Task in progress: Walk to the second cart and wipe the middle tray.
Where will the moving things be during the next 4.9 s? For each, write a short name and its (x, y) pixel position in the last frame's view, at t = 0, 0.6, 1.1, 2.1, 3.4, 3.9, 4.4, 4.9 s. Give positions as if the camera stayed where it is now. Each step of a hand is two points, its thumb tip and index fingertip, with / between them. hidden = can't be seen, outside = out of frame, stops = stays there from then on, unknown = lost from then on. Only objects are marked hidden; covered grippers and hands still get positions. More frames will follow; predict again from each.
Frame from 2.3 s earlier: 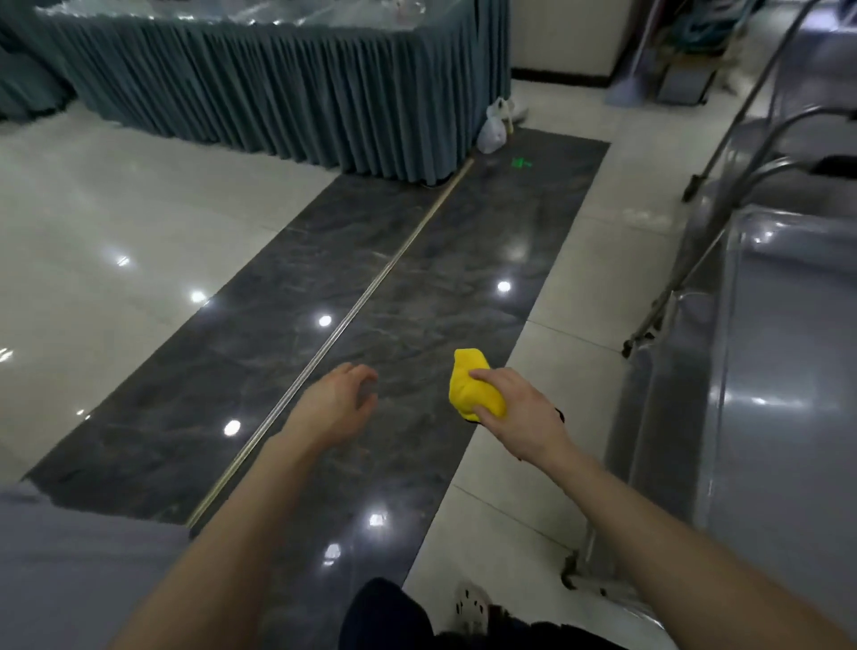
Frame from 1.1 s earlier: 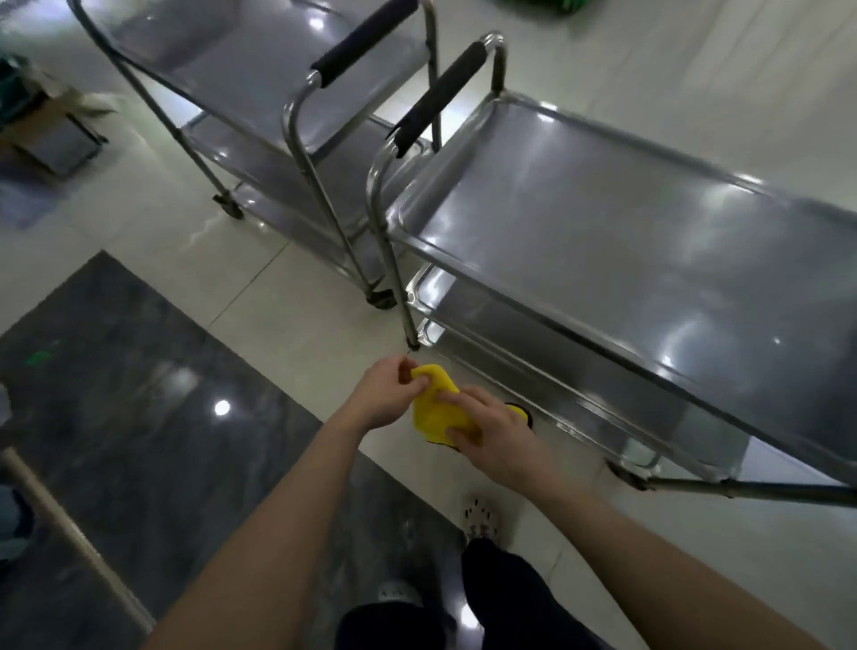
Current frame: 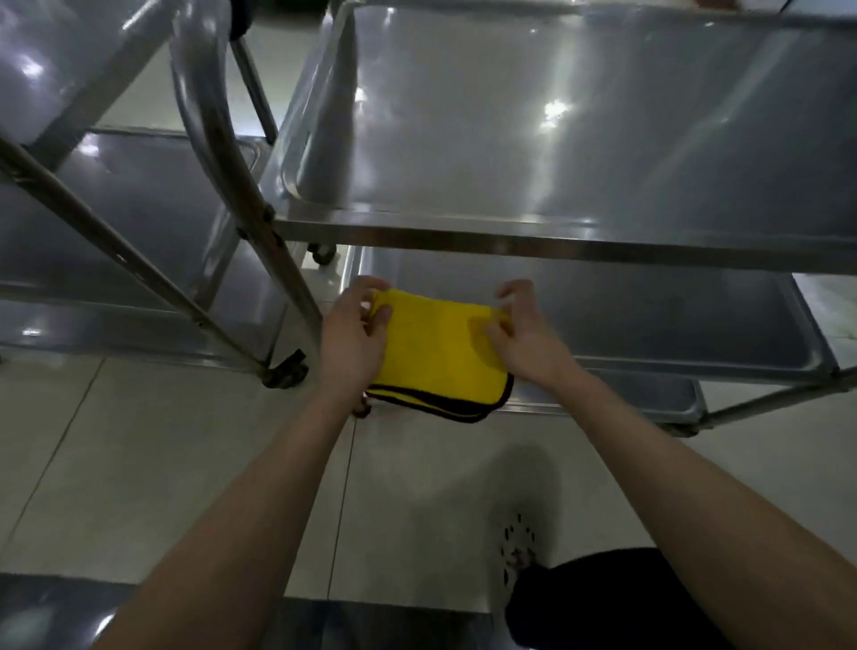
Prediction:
yellow cleaning cloth with black trim: (438, 354) (429, 327) (443, 286) (505, 301) (551, 281) (401, 247) (498, 318) (535, 316)
left hand: (384, 303)/(387, 287) (329, 276)/(310, 269) (332, 262)/(325, 283) (333, 253)/(320, 274) (333, 255)/(322, 267) (335, 253)/(326, 274) (338, 264)/(330, 276) (478, 301)/(475, 293)
right hand: (487, 318)/(499, 295) (377, 338)/(396, 300) (400, 288)/(415, 258) (468, 310)/(481, 277) (509, 274)/(530, 251) (359, 253)/(368, 228) (461, 323)/(473, 292) (493, 321)/(504, 290)

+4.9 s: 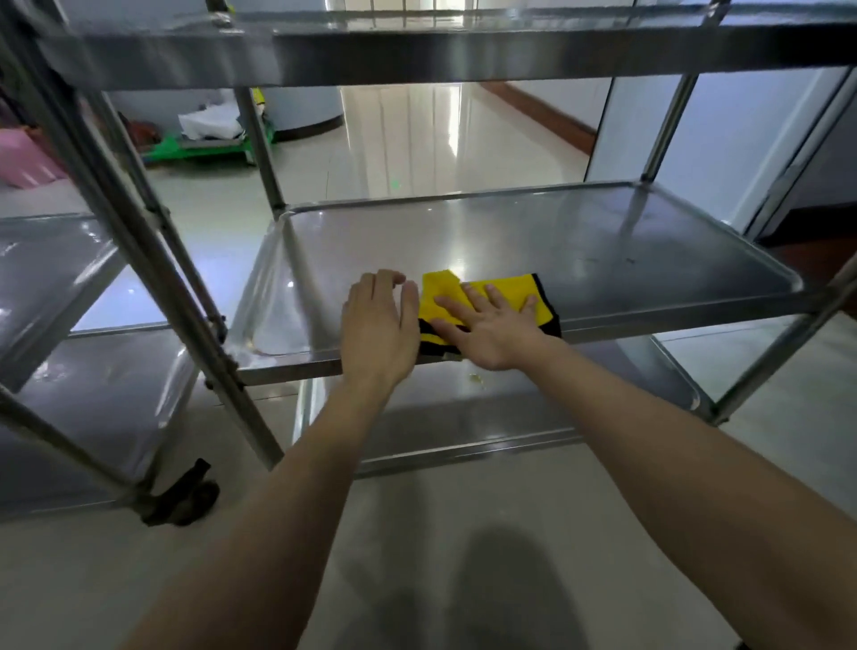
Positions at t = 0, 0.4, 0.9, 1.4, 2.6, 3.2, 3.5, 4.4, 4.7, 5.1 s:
yellow cleaning cloth with black trim: (485, 308) (525, 266) (478, 249) (659, 249) (664, 264) (678, 224) (599, 226) (668, 211) (599, 240) (698, 255)
left hand: (404, 284)/(401, 284) (433, 294)/(416, 289) (440, 292)/(426, 294) (486, 290)/(440, 296) (539, 255)/(500, 268) (574, 267)/(553, 257) (573, 260)/(553, 252) (573, 268)/(552, 256) (577, 262)/(557, 255) (566, 268)/(551, 260)
right hand: (434, 321)/(441, 294) (494, 277)/(486, 255) (441, 263)/(437, 243) (624, 251)/(616, 237) (630, 274)/(621, 253) (640, 221)/(641, 211) (567, 228)/(563, 213) (635, 208)/(631, 201) (572, 246)/(564, 229) (677, 260)/(656, 245)

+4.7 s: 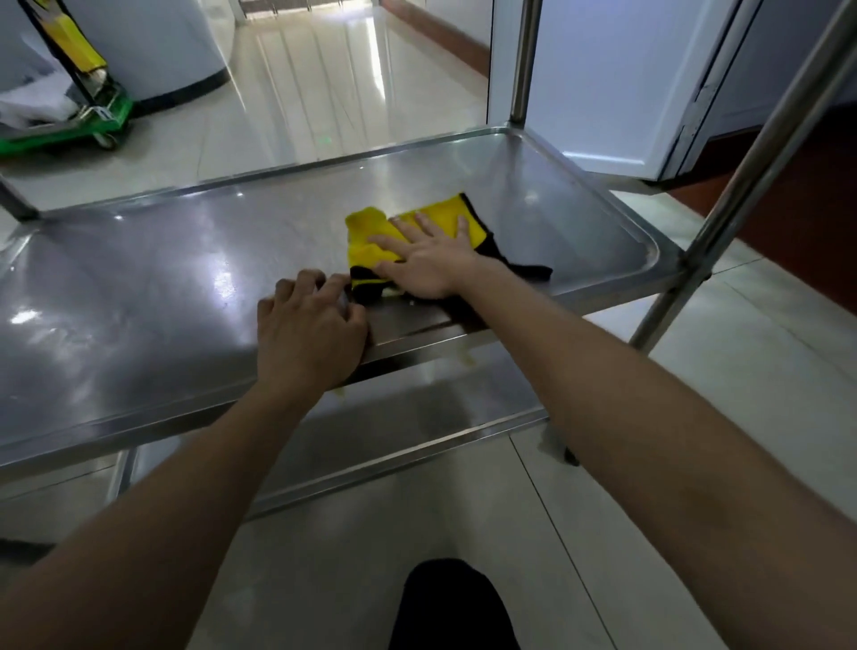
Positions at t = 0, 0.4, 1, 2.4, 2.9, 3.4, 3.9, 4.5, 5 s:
yellow cleaning cloth with black trim: (418, 247) (532, 261) (432, 238) (228, 316) (203, 308) (58, 294) (5, 417) outside (246, 570)
left hand: (354, 303)/(345, 284) (354, 305)/(345, 288) (346, 293)/(336, 268) (101, 343)/(111, 324) outside outside outside outside (220, 505)/(237, 516)
right hand: (375, 264)/(375, 234) (497, 278)/(488, 247) (391, 256)/(389, 230) (166, 359)/(177, 312) (129, 346)/(157, 293) outside/(5, 289) (16, 523)/outside outside (226, 552)/(236, 527)

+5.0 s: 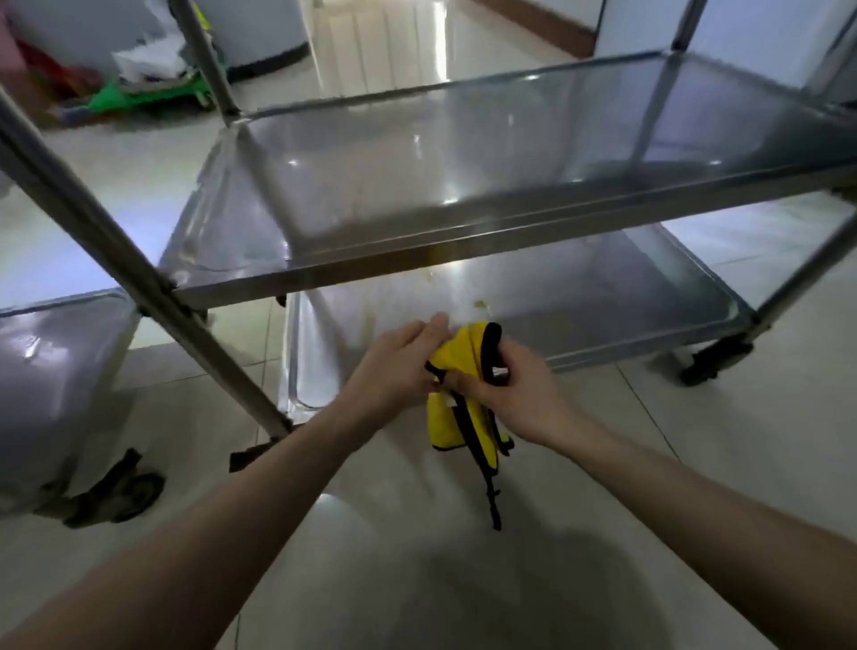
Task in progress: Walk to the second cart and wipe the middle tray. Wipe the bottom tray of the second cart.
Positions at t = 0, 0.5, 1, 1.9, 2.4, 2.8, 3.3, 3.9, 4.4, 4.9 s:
yellow cleaning cloth with black trim: (465, 389) (515, 408) (521, 444) (503, 397) (468, 403) (429, 419) (399, 406) (385, 366) (391, 363) (391, 358)
left hand: (453, 322)/(451, 346) (427, 366)/(438, 360) (472, 408)/(503, 431) (485, 366)/(491, 358) (435, 369)/(443, 364) (419, 362)/(422, 338) (372, 445)/(386, 394) (340, 385)/(340, 353) (287, 378)/(275, 362) (267, 353)/(268, 372)
right hand: (446, 372)/(451, 355) (599, 354)/(620, 373) (641, 381)/(634, 377) (509, 347)/(512, 329) (539, 396)/(534, 389) (435, 386)/(445, 359) (411, 353)/(410, 345) (422, 375)/(430, 346) (354, 381)/(375, 344) (353, 379)/(367, 341)

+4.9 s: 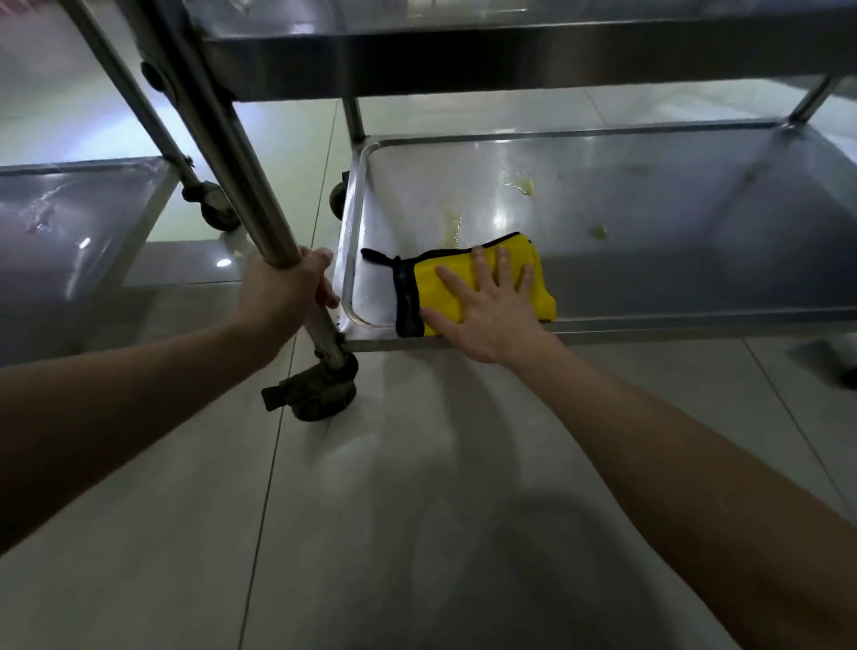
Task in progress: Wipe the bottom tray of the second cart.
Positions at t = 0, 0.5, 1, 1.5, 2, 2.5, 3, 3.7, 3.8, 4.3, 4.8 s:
yellow cleaning cloth with black trim: (475, 287) (546, 265) (430, 233) (462, 281) (392, 237) (531, 272) (521, 229) (529, 277) (547, 279) (610, 273) (664, 239)
left hand: (323, 251)/(323, 276) (302, 232)/(311, 265) (306, 247)/(313, 273) (310, 248)/(310, 273) (306, 249)/(302, 276) (310, 252)/(315, 259) (311, 256)/(310, 275) (307, 231)/(278, 268) (338, 253)/(274, 289) (556, 239)/(516, 228) (606, 307)/(562, 252)
right hand: (426, 306)/(444, 262) (503, 276)/(518, 240) (385, 249)/(402, 215) (417, 295)/(435, 256) (346, 245)/(362, 216) (490, 287)/(502, 251) (473, 235)/(496, 208) (496, 298)/(493, 260) (526, 303)/(515, 268) (582, 291)/(575, 253) (617, 245)/(629, 213)

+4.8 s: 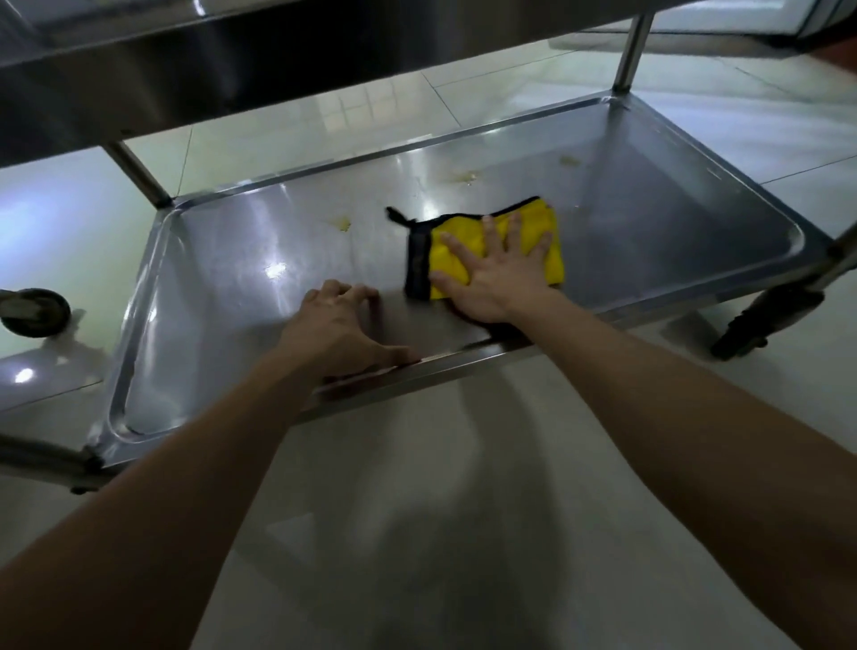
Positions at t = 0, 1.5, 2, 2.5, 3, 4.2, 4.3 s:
yellow cleaning cloth with black trim: (486, 252) (570, 231) (707, 221) (569, 295) (595, 296) (384, 360) (358, 367)
left hand: (421, 350)/(380, 290) (487, 336)/(441, 269) (494, 335)/(445, 272) (483, 337)/(442, 269) (487, 337)/(444, 269) outside outside
right hand: (434, 271)/(450, 230) (521, 246)/(528, 212) (663, 230)/(669, 199) (548, 325)/(532, 288) (556, 331)/(553, 291) (346, 407)/(339, 354) (320, 413)/(312, 362)

